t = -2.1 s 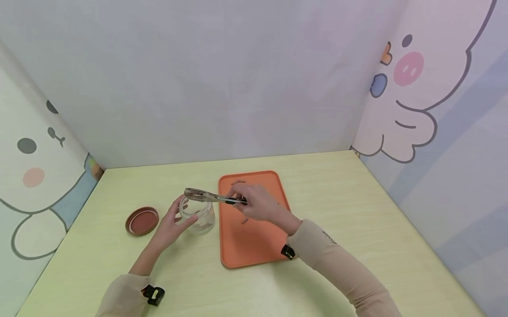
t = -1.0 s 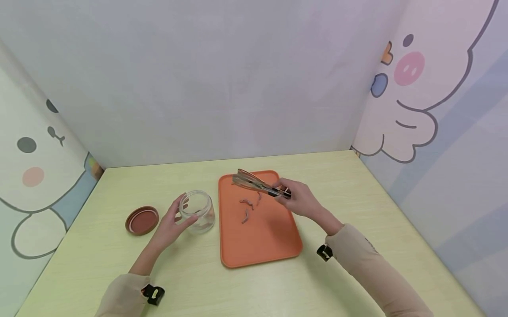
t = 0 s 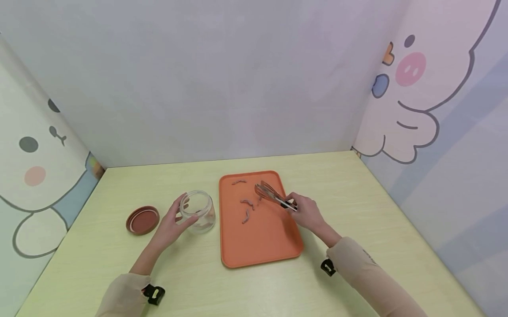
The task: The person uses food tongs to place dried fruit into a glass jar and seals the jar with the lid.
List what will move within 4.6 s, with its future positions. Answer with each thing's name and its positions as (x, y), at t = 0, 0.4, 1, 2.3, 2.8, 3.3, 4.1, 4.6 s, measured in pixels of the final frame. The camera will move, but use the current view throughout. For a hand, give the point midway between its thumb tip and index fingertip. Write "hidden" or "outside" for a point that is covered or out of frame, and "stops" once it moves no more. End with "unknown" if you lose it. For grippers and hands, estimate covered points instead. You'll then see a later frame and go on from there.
metal food tongs: (279, 199) (278, 200) (276, 202) (283, 197) (282, 188) (268, 182) (240, 189) (225, 196)
dried fruit strip: (260, 201) (260, 201) (260, 202) (262, 194) (260, 184) (245, 179) (212, 186) (197, 194)
right hand: (286, 207) (285, 208) (285, 211) (291, 206) (290, 197) (278, 192) (251, 197) (237, 203)

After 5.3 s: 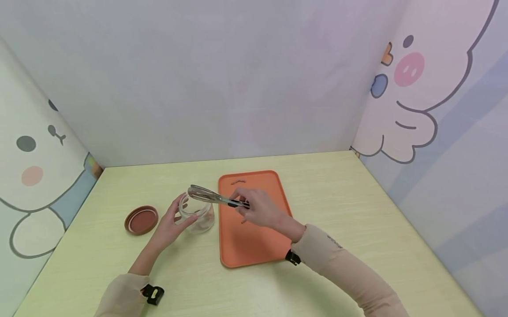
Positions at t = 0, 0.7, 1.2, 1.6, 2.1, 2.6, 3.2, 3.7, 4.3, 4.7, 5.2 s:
metal food tongs: (222, 199) (259, 182) (268, 186) (271, 196) (272, 205) (272, 207) (271, 208) (271, 209) (273, 204) (272, 195) (262, 190)
dried fruit strip: (246, 202) (246, 202) (246, 202) (246, 202) (246, 202) (246, 202) (246, 204) (246, 204) (248, 198) (246, 188) (233, 182)
right hand: (232, 207) (265, 191) (275, 194) (280, 205) (282, 213) (281, 216) (281, 217) (282, 218) (283, 212) (282, 205) (273, 199)

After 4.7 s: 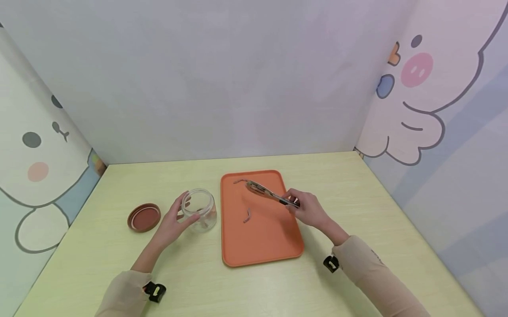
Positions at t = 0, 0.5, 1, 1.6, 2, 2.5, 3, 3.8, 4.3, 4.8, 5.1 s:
metal food tongs: (275, 195) (266, 190) (248, 192) (233, 199) (229, 202) (241, 195) (261, 198) (274, 214) stops
dried fruit strip: (249, 188) (236, 181) (213, 181) (197, 189) hidden hidden hidden hidden hidden hidden hidden
right hand: (285, 205) (276, 200) (261, 201) (246, 207) (241, 210) (251, 203) (270, 206) (283, 224) stops

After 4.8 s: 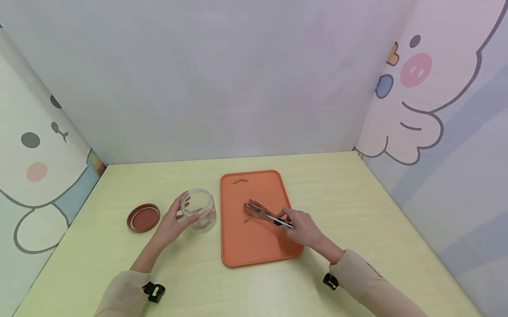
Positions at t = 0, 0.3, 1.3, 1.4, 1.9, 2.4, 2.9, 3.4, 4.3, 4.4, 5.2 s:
metal food tongs: (271, 216) (271, 217) (273, 213) (274, 209) (272, 193) (257, 184) (247, 183) (233, 189) (233, 191) (237, 189) (265, 177)
dried fruit strip: (248, 218) (249, 218) (250, 214) (250, 210) (246, 190) (232, 182) (220, 183) (207, 190) hidden hidden hidden
right hand: (280, 226) (280, 226) (283, 222) (284, 219) (281, 202) (268, 194) (258, 194) (246, 199) (244, 201) (248, 197) (273, 184)

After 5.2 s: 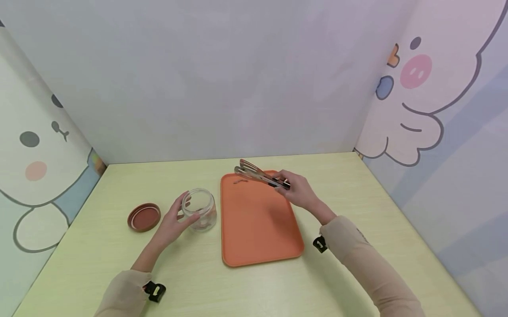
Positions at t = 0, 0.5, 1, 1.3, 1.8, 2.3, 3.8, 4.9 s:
metal food tongs: (266, 177) (265, 180) (267, 184) (267, 184) (265, 184) (266, 186) (276, 181) (248, 193)
dried fruit strip: (241, 180) (241, 180) (241, 180) (241, 180) (241, 180) (241, 182) (246, 175) (207, 191)
right hand: (274, 185) (275, 189) (275, 191) (275, 190) (272, 191) (273, 192) (286, 190) (261, 203)

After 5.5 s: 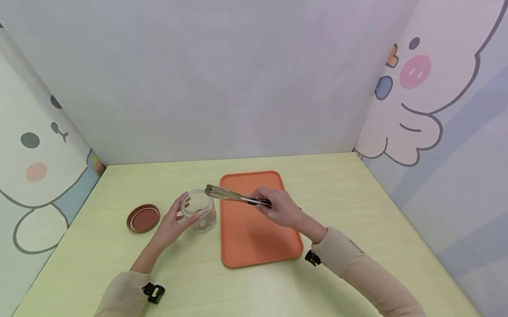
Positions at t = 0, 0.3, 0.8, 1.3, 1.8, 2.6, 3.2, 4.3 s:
metal food tongs: (241, 198) (253, 187) (280, 179) (304, 181) (315, 186) (326, 197) (326, 208) (326, 212)
right hand: (252, 206) (262, 197) (285, 191) (307, 190) (319, 195) (329, 205) (331, 212) (330, 210)

